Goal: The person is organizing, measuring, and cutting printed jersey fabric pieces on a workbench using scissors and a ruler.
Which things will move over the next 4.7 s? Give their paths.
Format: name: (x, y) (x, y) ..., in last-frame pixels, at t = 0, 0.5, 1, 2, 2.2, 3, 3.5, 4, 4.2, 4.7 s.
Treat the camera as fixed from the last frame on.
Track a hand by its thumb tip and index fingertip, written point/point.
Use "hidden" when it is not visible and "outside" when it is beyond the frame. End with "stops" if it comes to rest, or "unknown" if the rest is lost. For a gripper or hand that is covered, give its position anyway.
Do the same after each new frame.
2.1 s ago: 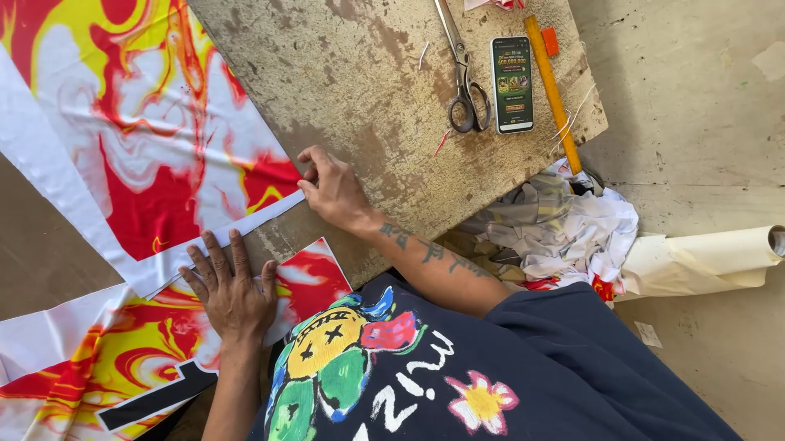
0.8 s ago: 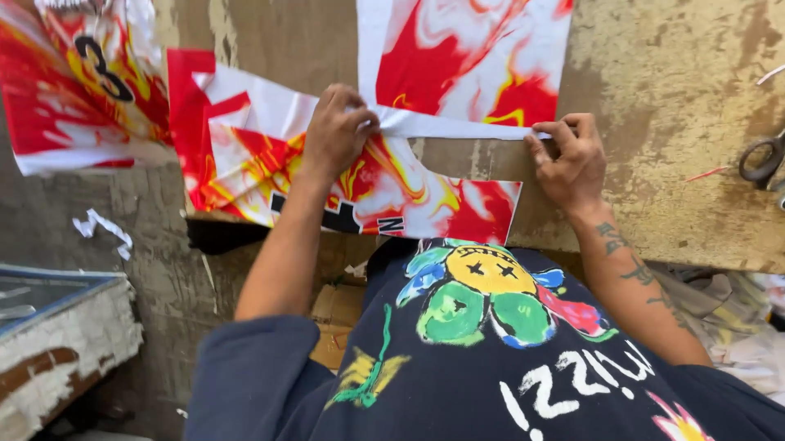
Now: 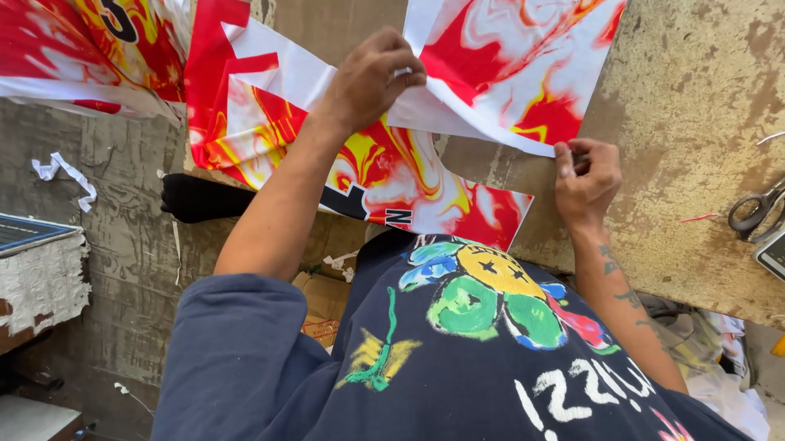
long red, yellow and white marbled fabric panel: (521, 31) (517, 36) (521, 7) outside stops
left hand: (421, 78)/(419, 69) (408, 122)/(410, 116) (422, 131)/(430, 102) (539, 217)/(565, 168) (517, 209)/(534, 162) (467, 237)/(485, 198) stops
right hand: (561, 143)/(572, 149) (582, 140)/(581, 152) (571, 128)/(610, 105) (559, 65)/(618, 19) (634, 159)/(689, 138) outside outside outside outside (779, 256)/outside

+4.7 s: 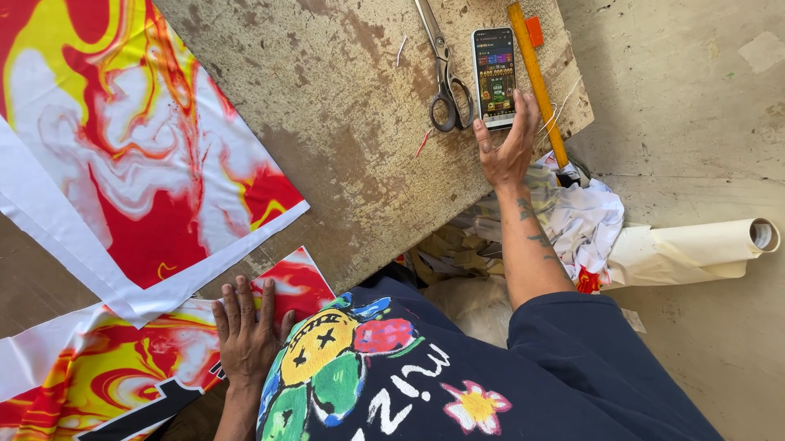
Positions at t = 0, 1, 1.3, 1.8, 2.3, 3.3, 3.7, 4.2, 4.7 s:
marbled jersey with black NAN lettering: (129, 374) (129, 374) (129, 374) (129, 374) (117, 376) (181, 364) (129, 310) (153, 303) (149, 315)
left hand: (294, 312)/(269, 282) (294, 310)/(268, 282) (294, 310)/(269, 282) (294, 311)/(266, 282) (145, 349)/(120, 341) (153, 365)/(144, 370) (88, 279)/(14, 284) (255, 334)/(196, 320) (234, 312)/(165, 299)
right hand: (480, 123)/(517, 90) (483, 134)/(505, 124) (482, 134)/(507, 119) (481, 123)/(522, 103) (290, 288)/(305, 257) (307, 255)/(313, 250) (288, 215)/(291, 200) (311, 299)/(305, 267) (301, 266)/(299, 230)

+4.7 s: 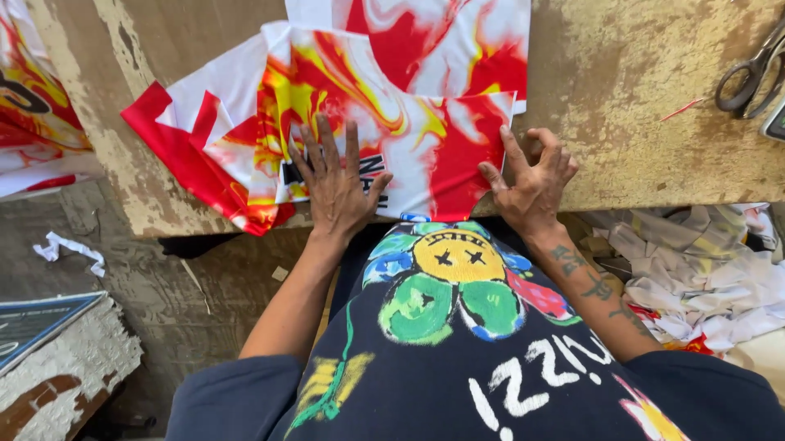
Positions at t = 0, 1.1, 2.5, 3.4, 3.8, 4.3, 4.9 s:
left hand: (390, 171)/(352, 121) (316, 33)/(307, 37) (386, 116)/(356, 50) (387, 110)/(349, 42) (444, 153)/(430, 119) (453, 150)/(432, 112) (393, 88)/(375, 27)
right hand: (480, 163)/(504, 126) (488, 159)/(507, 127) (478, 164)/(508, 120) (489, 152)/(521, 108) (693, 18)/outside outside outside

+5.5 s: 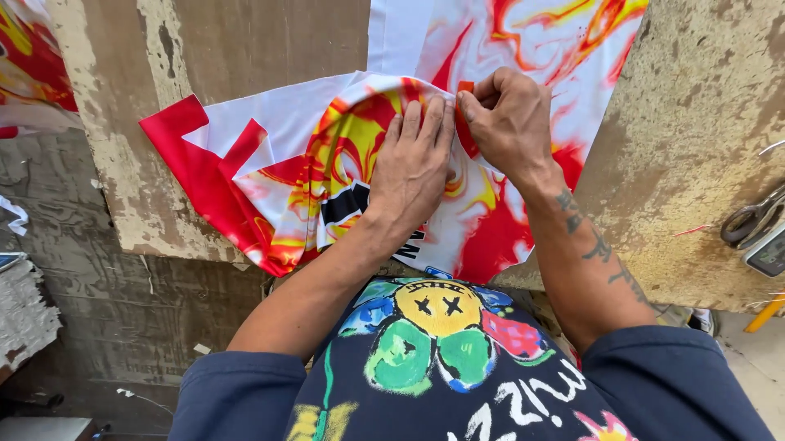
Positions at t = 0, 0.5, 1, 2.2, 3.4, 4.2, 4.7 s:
yellow-orange ruler: (767, 314) (767, 314) (767, 314) (767, 314) outside outside outside
orange tailor's chalk: (466, 98) (493, 164) (590, 200) hidden (707, 184) outside outside
left hand: (445, 157)/(450, 104) (465, 170)/(453, 102) (463, 176)/(456, 104) (544, 233)/(546, 189) (728, 151)/(762, 106) outside outside
right hand: (464, 92)/(475, 105) (489, 162)/(484, 151) (576, 202)/(577, 192) outside (629, 183)/(649, 169) outside outside

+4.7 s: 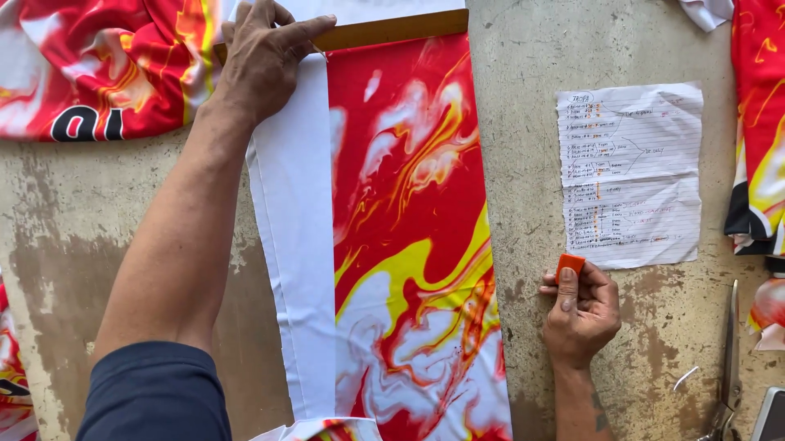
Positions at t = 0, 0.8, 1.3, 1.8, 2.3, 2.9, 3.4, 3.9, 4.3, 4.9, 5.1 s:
yellow-orange ruler: (350, 36) (331, 38) (320, 38) (299, 33) (307, 422) outside (316, 433) (312, 428) (306, 435) (307, 427) (306, 413)
orange tailor's chalk: (570, 267) (380, 52) (374, 51) (505, 153) (603, 386) (620, 397) (578, 413) (388, 388) (364, 401) (364, 403) (366, 375)
left hand: (301, 44)/(328, 25) (312, 45)/(320, 50) (303, 52)/(322, 55) (304, 31)/(323, 7) (337, 380)/(318, 366) (347, 409)/(350, 333) (350, 406)/(355, 329) (349, 401)/(356, 327) (351, 401)/(352, 330) (348, 406)/(355, 330) (346, 410)/(355, 330)
right hand: (566, 271)/(576, 265) (382, 44)/(388, 61) (369, 37)/(380, 63) (500, 138)/(504, 166) (609, 395)/(616, 413) (625, 399)/(625, 418) (577, 414)/(574, 425) (383, 389)/(390, 403) (361, 399)/(369, 415) (361, 407)/(369, 417) (363, 380)/(372, 389)

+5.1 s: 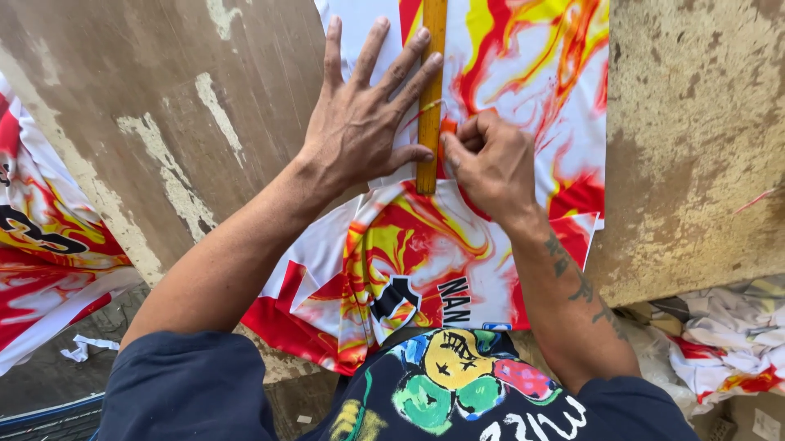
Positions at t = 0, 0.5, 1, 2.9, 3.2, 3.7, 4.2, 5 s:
long red, yellow and white marbled fabric panel: (478, 31) (478, 31) (478, 31) (478, 31) (478, 31) (478, 31) (478, 31) (400, 100)
marbled jersey with black NAN lettering: (399, 269) (399, 269) (399, 269) (399, 269) (399, 269) (399, 269) (315, 273) (289, 348)
yellow-orange ruler: (432, 74) outside outside outside outside (752, 79) (776, 84) (776, 84)
orange tailor's chalk: (448, 132) (452, 31) outside hidden (686, 167) (689, 184) stops
left hand: (435, 159)/(440, 55) (441, 91)/outside (450, 31)/outside outside (411, 6)/outside (693, 255)/(658, 208) (315, 309)/(305, 287) (447, 315)/(403, 302)
right hand: (447, 133)/(458, 142) outside outside unknown

